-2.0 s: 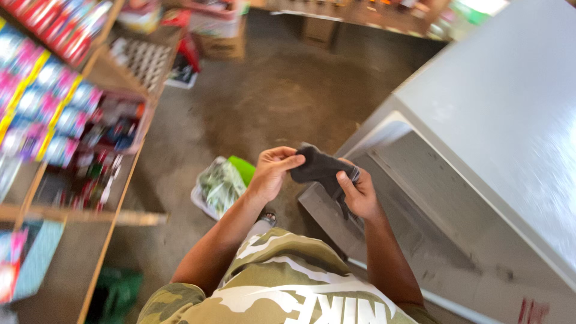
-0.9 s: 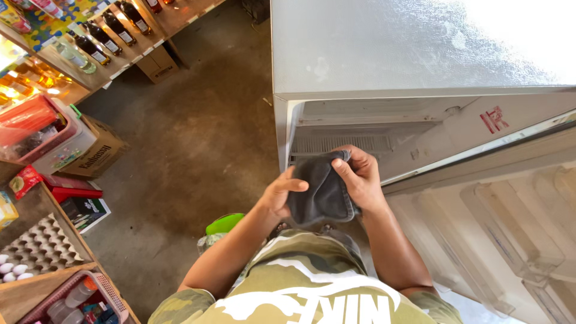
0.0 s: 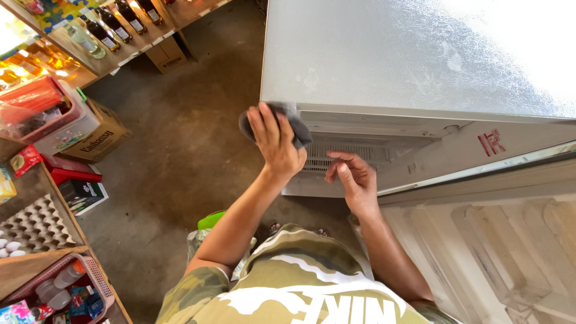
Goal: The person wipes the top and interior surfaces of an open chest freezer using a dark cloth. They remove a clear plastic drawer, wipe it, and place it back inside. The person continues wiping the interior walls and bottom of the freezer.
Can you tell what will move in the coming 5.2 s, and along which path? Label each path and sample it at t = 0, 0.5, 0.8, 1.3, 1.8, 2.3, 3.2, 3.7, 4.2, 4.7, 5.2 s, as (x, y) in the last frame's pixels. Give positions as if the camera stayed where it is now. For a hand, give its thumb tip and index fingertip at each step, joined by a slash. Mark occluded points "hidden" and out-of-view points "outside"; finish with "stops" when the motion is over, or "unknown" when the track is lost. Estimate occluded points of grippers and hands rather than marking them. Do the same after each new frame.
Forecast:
dark gray cloth: (275, 124) (235, 145) (273, 95) (279, 110) (276, 128) (411, 106) (296, 88) (515, 101) (347, 89) (534, 106) (296, 88)
left hand: (300, 138)/(279, 113) (212, 133)/(225, 119) (292, 155)/(281, 108) (299, 114)/(270, 92) (294, 135)/(265, 115) (434, 123)/(458, 98) (250, 109)/(242, 61) (260, 123)/(251, 78) (258, 111)/(260, 73) (264, 116)/(265, 73) (239, 127)/(236, 56)
right hand: (339, 164)/(330, 155) (336, 166)/(326, 157) (329, 171)/(320, 163) (326, 171)/(317, 161) (324, 174)/(330, 142) (421, 162)/(427, 148) (271, 99)/(265, 76) (498, 120)/(510, 93) (316, 107)/(321, 84) (505, 128)/(523, 101) (264, 103)/(267, 78)

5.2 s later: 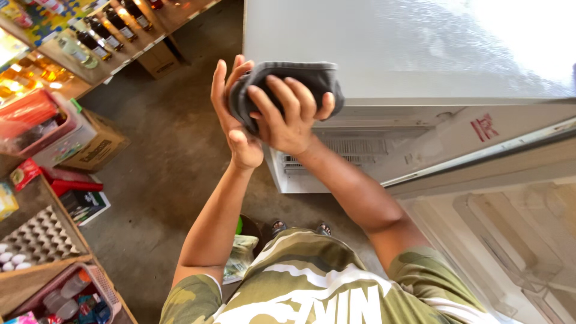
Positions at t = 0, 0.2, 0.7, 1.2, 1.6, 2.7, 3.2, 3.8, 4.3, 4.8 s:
dark gray cloth: (284, 93) (271, 99) (285, 128) (283, 148) (287, 126) (349, 99) (395, 86) (456, 94) (431, 90) (435, 94)
left hand: (229, 137)/(221, 65) (197, 128)/(229, 63) (245, 130)/(269, 79) (243, 125)/(269, 79) (245, 126)/(272, 82) (227, 117)/(264, 82) (242, 118)/(255, 78) (251, 93)/(256, 79) stops
right hand: (254, 110)/(255, 85) (255, 125)/(248, 113) (270, 137)/(272, 122) (268, 157)/(276, 139) (267, 137)/(269, 121) (319, 107)/(359, 92) (383, 90)/(400, 63) (430, 89)/(447, 78) (413, 82)/(422, 72) (397, 90)/(425, 77)

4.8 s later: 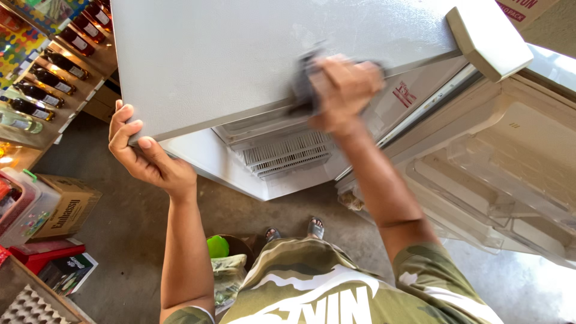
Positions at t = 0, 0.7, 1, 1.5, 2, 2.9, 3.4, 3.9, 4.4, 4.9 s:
dark gray cloth: (326, 81) (175, 122) (160, 134) (141, 126) (370, 59) (521, 44) (503, 35) (254, 73) outside (273, 46)
left hand: (141, 139)/(142, 126) (99, 177)/(119, 113) (67, 186)/(94, 114) (81, 173)/(113, 111) (193, 122)/(155, 96) (340, 83)/(302, 54) (341, 83)/(306, 50) (219, 104)/(156, 46) (205, 113)/(149, 44) (199, 126)/(139, 55)
right hand: (291, 87)/(310, 68) (163, 129)/(151, 105) (160, 155)/(140, 138) (151, 145)/(124, 123) (385, 58)/(379, 37) (503, 59)/(515, 19) (476, 39)/(477, 14) (246, 113)/(214, 70) (271, 9)/outside (277, 67)/(254, 37)

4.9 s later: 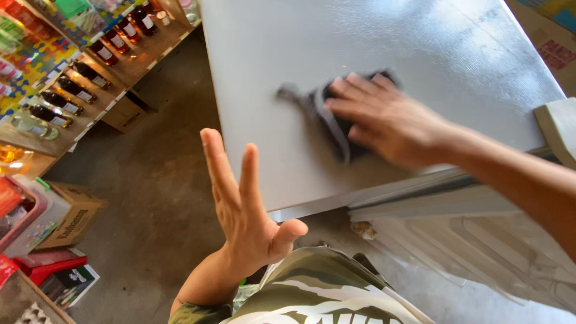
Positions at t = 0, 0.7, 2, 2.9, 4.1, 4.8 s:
dark gray cloth: (351, 112) (321, 118) (234, 14) (383, 28) (444, 4) (436, 156)
left hand: (299, 227)/(240, 144) (307, 219)/(239, 145) (320, 208)/(237, 140) (332, 176)/(244, 113) (334, 152)/(258, 98) (302, 176)/(243, 108)
right hand: (354, 135)/(330, 100) (327, 153)/(298, 113) (242, 38)/(226, 8) (378, 56)/(362, 18) (443, 22)/outside (393, 164)/(408, 149)

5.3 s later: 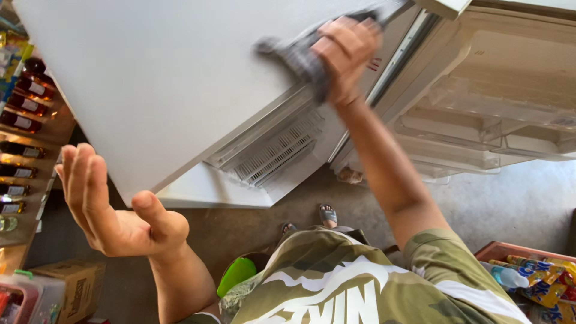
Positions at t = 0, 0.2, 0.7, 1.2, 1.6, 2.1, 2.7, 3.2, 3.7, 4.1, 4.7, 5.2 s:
dark gray cloth: (320, 52) (352, 35) (293, 138) (238, 142) (306, 94) (234, 145) hidden hidden (237, 142) (299, 101) (292, 102) (213, 163)
left hand: (140, 185)/(95, 148) (146, 187)/(107, 156) (166, 182)/(108, 164) (171, 185)/(112, 166) (172, 179)/(114, 161) (172, 180)/(114, 162) (173, 177)/(116, 159) (173, 176)/(116, 156) (177, 173)/(121, 153) (176, 176)/(119, 158) (192, 169)/(170, 166) (196, 171)/(171, 168)
right hand: (290, 65)/(312, 45) (340, 47)/(353, 15) (310, 123)/(297, 118) (232, 143)/(225, 128) (291, 102)/(285, 91) (247, 142)/(233, 127) (230, 128)/(226, 114) (268, 84)/(265, 70) (247, 138)/(233, 130) (286, 113)/(277, 96) (278, 109)/(273, 93) (212, 143)/(204, 140)

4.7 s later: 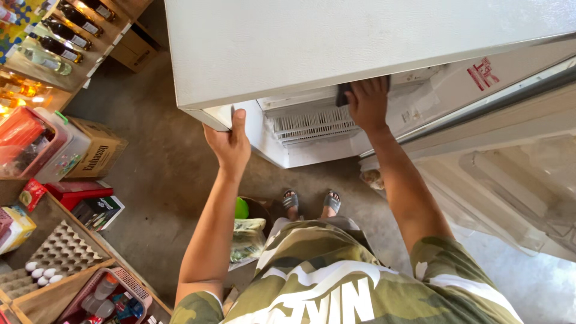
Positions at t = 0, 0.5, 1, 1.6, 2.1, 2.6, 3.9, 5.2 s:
dark gray cloth: (358, 91) (257, 115) (270, 107) (392, 92) hidden hidden hidden (372, 87)
left hand: (239, 111)/(220, 99) (242, 115)/(220, 101) (238, 116)/(214, 100) (233, 114)/(205, 98) (229, 113)/(201, 97) stops
right hand: (341, 91)/(345, 73) (264, 95)/(258, 89) (272, 110)/(272, 98) (410, 86)/(407, 77) (432, 33)/(451, 21) (417, 39)/(433, 28) (379, 75)/(385, 60) (352, 90)/(365, 71)

